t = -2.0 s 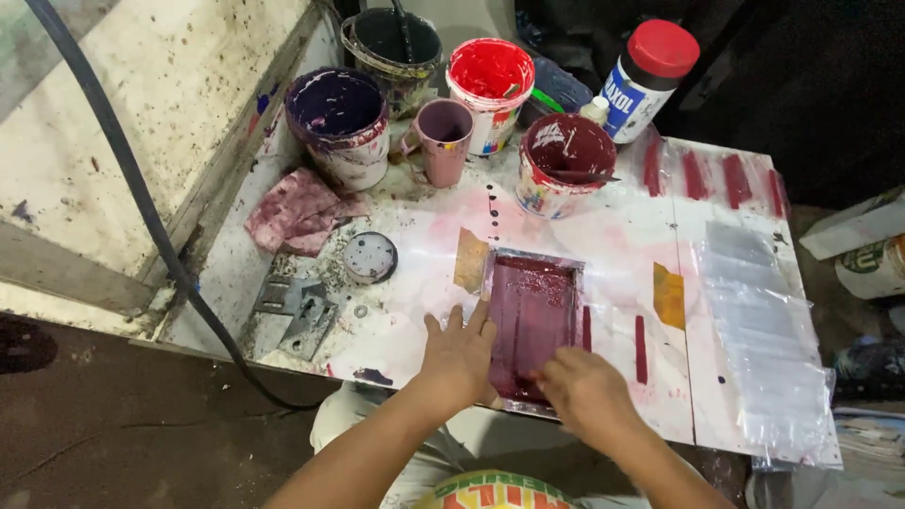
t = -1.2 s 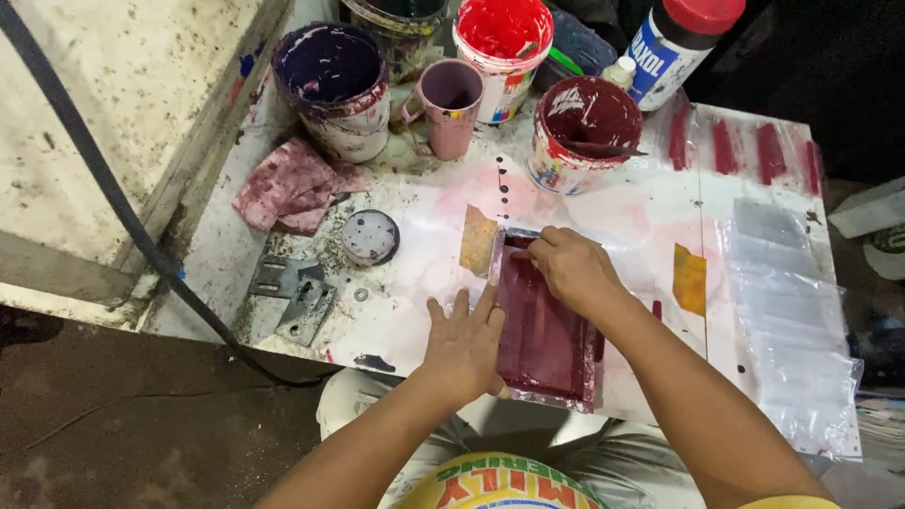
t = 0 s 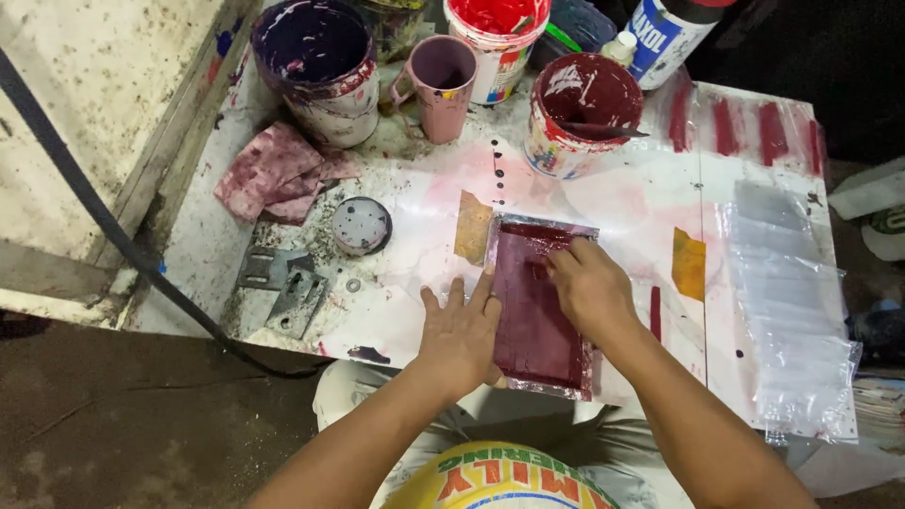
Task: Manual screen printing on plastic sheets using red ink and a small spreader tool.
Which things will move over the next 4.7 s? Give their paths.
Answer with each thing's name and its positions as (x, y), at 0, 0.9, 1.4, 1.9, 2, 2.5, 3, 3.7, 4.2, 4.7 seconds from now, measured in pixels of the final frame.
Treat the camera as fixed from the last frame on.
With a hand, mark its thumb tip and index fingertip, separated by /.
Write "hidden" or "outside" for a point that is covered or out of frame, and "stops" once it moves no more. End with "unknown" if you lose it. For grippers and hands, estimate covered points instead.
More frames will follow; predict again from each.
small orange squeegee: (543, 262) (548, 290) (537, 331) (540, 328) (544, 283) (535, 315) (535, 349) (532, 344) (539, 322) (538, 312)
right hand: (556, 269)/(558, 273) (554, 294)/(560, 290) (542, 334)/(548, 337) (552, 326)/(552, 322) (550, 293)/(554, 288) (542, 324)/(548, 329) (545, 341)/(548, 336) (541, 343)/(546, 346) (555, 323)/(557, 320) (544, 319)/(545, 314)

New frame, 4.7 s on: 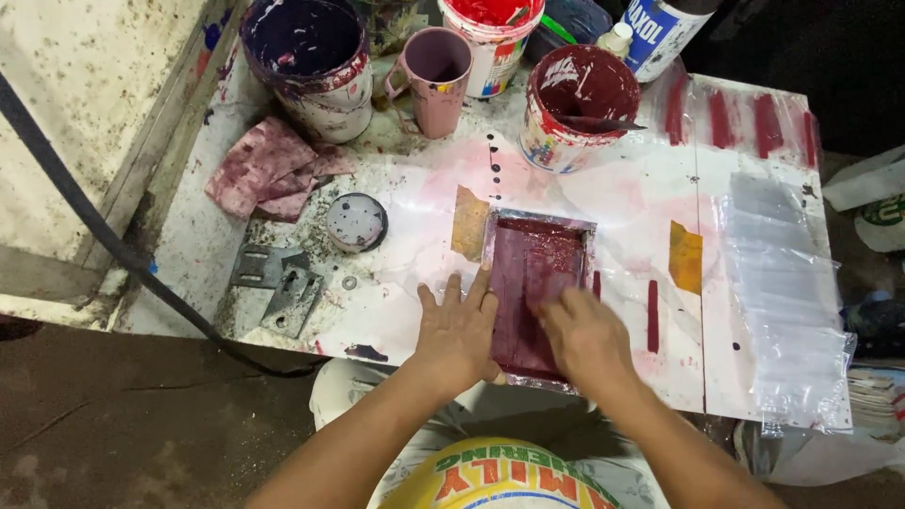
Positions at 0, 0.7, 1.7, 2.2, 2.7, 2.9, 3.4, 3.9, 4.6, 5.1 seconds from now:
small orange squeegee: (536, 307) (540, 250) (527, 381) (528, 383) (529, 384) (529, 383) (534, 381) stops
left hand: (503, 382)/(490, 304) (497, 382)/(490, 303) (503, 381)/(486, 307) (500, 377)/(490, 299) (504, 380)/(487, 304) (504, 381)/(488, 306) (508, 348)/(488, 301) (440, 267)/(431, 254) (447, 260)/(444, 260) (442, 255)/(439, 264)
right hand: (542, 314)/(543, 308) (547, 265)/(551, 258) (537, 386)/(529, 377) (532, 392)/(531, 375) (531, 393)/(531, 374) (532, 393)/(531, 376) (552, 389)/(557, 358) (681, 290)/(680, 280) (672, 283)/(672, 280) (671, 284)/(671, 281)

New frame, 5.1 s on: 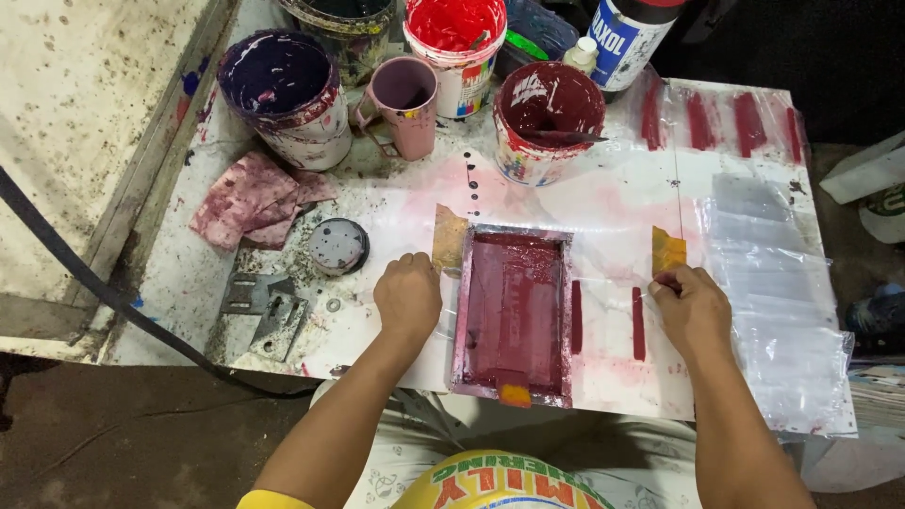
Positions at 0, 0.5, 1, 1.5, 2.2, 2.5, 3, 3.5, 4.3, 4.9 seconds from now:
small orange squeegee: (515, 394) (515, 394) (515, 394) (515, 394) (515, 394) (513, 394) (511, 390) (527, 278) (516, 273) (522, 326)
left hand: (425, 270)/(423, 278) (433, 287)/(435, 271) (435, 308)/(435, 282) (432, 325)/(433, 284) (437, 337)/(446, 316) (439, 361)/(449, 326) (472, 367)/(467, 328) (489, 356)/(472, 305) (481, 389)/(469, 305) (491, 395)/(474, 300)
right hand: (657, 287)/(658, 283) (656, 287)/(658, 283) (658, 286)/(659, 283) (657, 287)/(659, 284) (548, 384)/(550, 344) (516, 409)/(518, 384) (514, 401)/(514, 383) (535, 287)/(537, 280) (524, 282)/(527, 280) (536, 320)/(527, 318)

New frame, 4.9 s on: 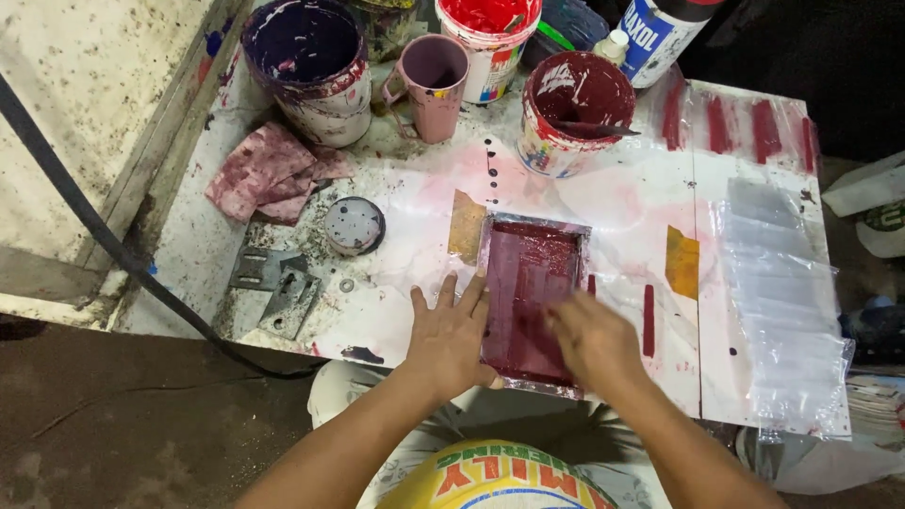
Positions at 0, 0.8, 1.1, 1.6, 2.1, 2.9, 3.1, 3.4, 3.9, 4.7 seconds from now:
small ink-covered screen printing frame: (533, 304) (533, 304) (533, 304) (533, 304) (533, 304) (533, 306) (533, 307) (531, 306) (498, 286) (464, 293)
small orange squeegee: (537, 320) (526, 379) (526, 383) (530, 385) (530, 385) (530, 385) (530, 385) (523, 386) (483, 371) (457, 374)
clear plastic sheet with red stripes: (624, 308) (624, 308) (624, 308) (624, 308) (624, 308) (638, 317) (636, 317) (637, 318) (647, 320) (618, 322)
left hand: (504, 387)/(490, 291) (505, 386)/(488, 290) (502, 385)/(486, 293) (496, 336)/(483, 294) (489, 312)/(469, 283) (488, 306)/(467, 303) (486, 305)/(468, 303) (481, 302)/(464, 302) (449, 289)/(429, 290) (413, 290)/(394, 290)
right hand: (552, 314)/(543, 312) (536, 388)/(527, 378) (535, 393)/(529, 381) (657, 358)/(655, 343) (685, 341)/(682, 335) (671, 330)/(678, 340) stops

